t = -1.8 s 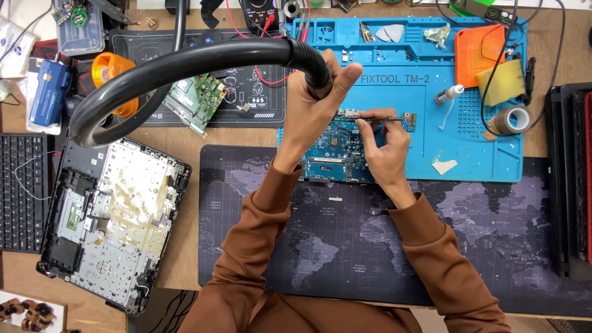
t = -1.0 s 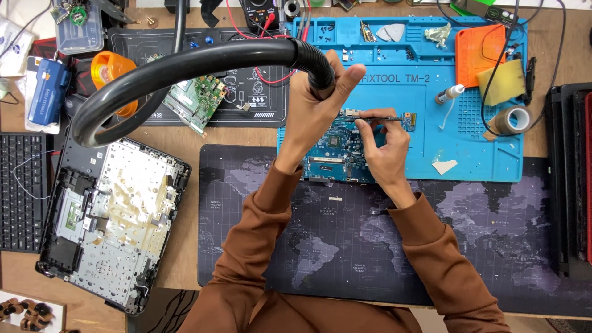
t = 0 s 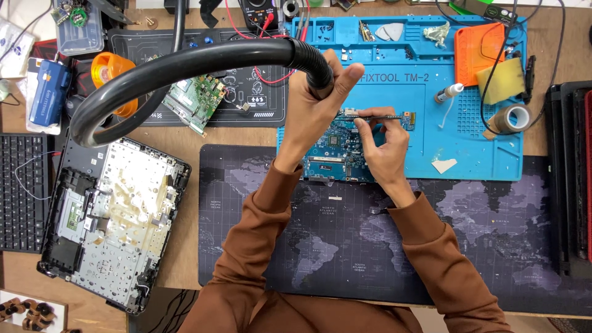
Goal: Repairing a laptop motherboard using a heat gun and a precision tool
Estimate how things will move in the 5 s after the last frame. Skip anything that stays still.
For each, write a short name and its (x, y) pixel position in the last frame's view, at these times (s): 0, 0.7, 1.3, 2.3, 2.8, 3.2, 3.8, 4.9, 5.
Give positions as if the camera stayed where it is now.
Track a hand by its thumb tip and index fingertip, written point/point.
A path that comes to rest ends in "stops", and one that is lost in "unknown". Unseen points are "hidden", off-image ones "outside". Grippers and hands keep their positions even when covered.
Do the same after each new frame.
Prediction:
black hot air gun with hose: (319, 81) (318, 82) (321, 81) (321, 82) (313, 82) (309, 81) stops
left hand: (356, 73)/(332, 95) (356, 71)/(331, 95) (359, 73)/(334, 96) (358, 72)/(332, 96) (350, 71)/(327, 95) (346, 72)/(323, 96) stops

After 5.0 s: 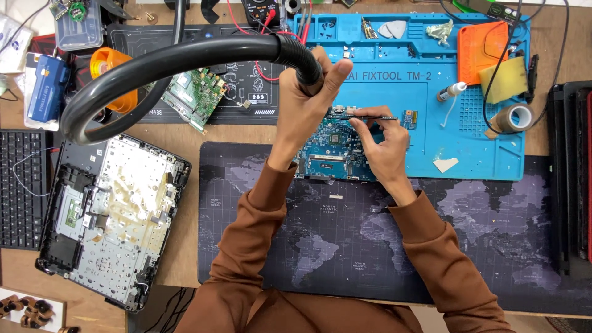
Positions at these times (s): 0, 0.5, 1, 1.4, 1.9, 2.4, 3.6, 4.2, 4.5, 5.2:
black hot air gun with hose: (310, 79) (311, 77) (315, 78) (310, 77) (312, 80) (310, 78) (307, 78) (234, 105) (206, 122) (172, 156)
metal tweezers: (368, 117) (368, 117) (368, 117) (368, 117) (371, 115) (369, 115) (369, 116) (398, 116) (401, 133) (345, 118)
left hand: (347, 68)/(325, 92) (349, 66)/(325, 91) (353, 68)/(327, 92) (348, 68)/(325, 91) (348, 69)/(325, 93) (348, 67)/(324, 92) (343, 63)/(323, 86) (222, 70)/(232, 89) (181, 83)/(202, 112) (154, 121)/(169, 150)
right hand: (353, 119)/(354, 115) (352, 119)/(352, 113) (352, 119)/(352, 113) (352, 119)/(354, 114) (355, 117)/(356, 114) (353, 118)/(353, 113) (353, 118)/(353, 114) (407, 109)/(387, 110) (402, 115)/(379, 125) (341, 124)/(342, 142)

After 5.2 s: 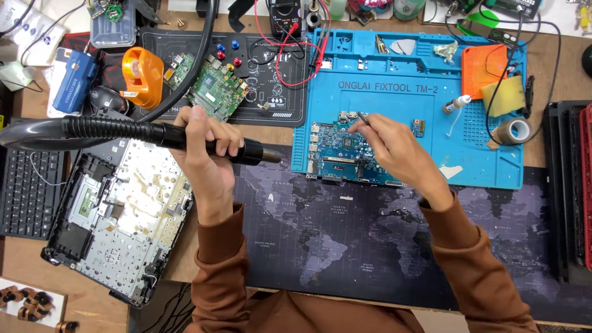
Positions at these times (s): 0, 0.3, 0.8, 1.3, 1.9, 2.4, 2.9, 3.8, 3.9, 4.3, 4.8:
black hot air gun with hose: (208, 143) (213, 146) (243, 137) (203, 148) (166, 147) (167, 147) (165, 149) (179, 158) (183, 159) (189, 160) (198, 157)
metal tweezers: (364, 121) (351, 120) (409, 140) (326, 80) (243, 42) hidden hidden outside outside (258, 86) (254, 113)
black board holder plate with colored knobs: (240, 58) (240, 58) (240, 58) (240, 58) (229, 53) (232, 54) (233, 58) (260, 36) (267, 53) (283, 101) (277, 115)
left hand: (196, 110)/(206, 138) (203, 113)/(213, 142) (236, 102)/(242, 131) (189, 112)/(197, 141) (170, 117)/(174, 146) (170, 118)/(175, 146) (166, 118)/(172, 146) (172, 123)/(177, 150) (175, 125)/(179, 152) (182, 125)/(186, 152) (194, 121)/(200, 149)
right hand: (361, 126)/(361, 143) (341, 134)/(341, 136) (393, 148)/(392, 147) (307, 98)/(303, 96) (246, 81)/(230, 32) (242, 84)/(233, 26) (241, 91)/(248, 40) (291, 1)/outside (279, 16)/(275, 15) (277, 82)/(268, 95) (256, 119)/(255, 120)

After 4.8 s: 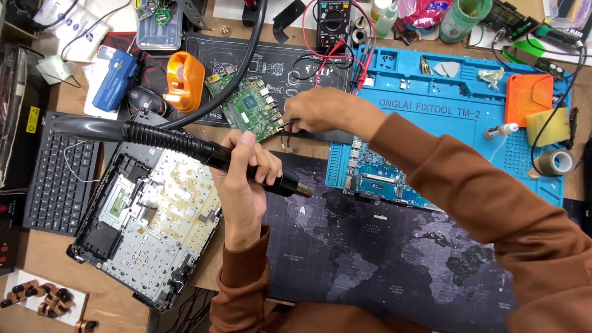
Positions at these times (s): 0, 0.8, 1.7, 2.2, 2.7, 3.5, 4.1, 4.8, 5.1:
black hot air gun with hose: (248, 171) (285, 149) (281, 138) (292, 138) (294, 132) (370, 97) (367, 103) stops
metal tweezers: (290, 125) (421, 150) hidden hidden hidden (450, 131) (429, 130) (422, 133) (419, 133)
blue laptop motherboard: (379, 176) (393, 170) (380, 152) (383, 159) (385, 161) stops
black board holder plate with colored knobs: (324, 132) (356, 125) stops
left hand: (248, 135)/(250, 163) (302, 131)/(294, 119) (300, 125)/(298, 95) (309, 126)/(312, 91) (303, 91)/(301, 107) (409, 80)/(382, 104) (402, 81)/(389, 110) stops
right hand: (292, 131)/(290, 131) (401, 209)/(407, 146) (396, 185)/(388, 132) (399, 195)/(395, 139) (397, 196)/(393, 142) (435, 139)/(428, 116) (421, 130)/(425, 126) (406, 134)/(410, 130) (404, 133)/(408, 130)

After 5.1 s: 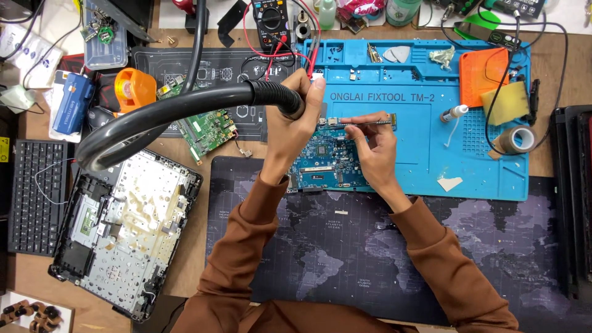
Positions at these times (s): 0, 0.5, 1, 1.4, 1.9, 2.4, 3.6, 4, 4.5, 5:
black hot air gun with hose: (290, 105) (295, 106) (299, 105) (302, 102) (294, 105) (298, 105) (297, 104) (298, 104) (288, 101) (291, 103)
left hand: (322, 78)/(316, 109) (326, 77)/(319, 109) (330, 78)/(320, 110) (334, 78)/(323, 108) (326, 83)/(315, 113) (330, 78)/(320, 110) (329, 77)/(320, 109) (329, 77)/(321, 109) (320, 78)/(299, 105) (324, 80)/(302, 106)

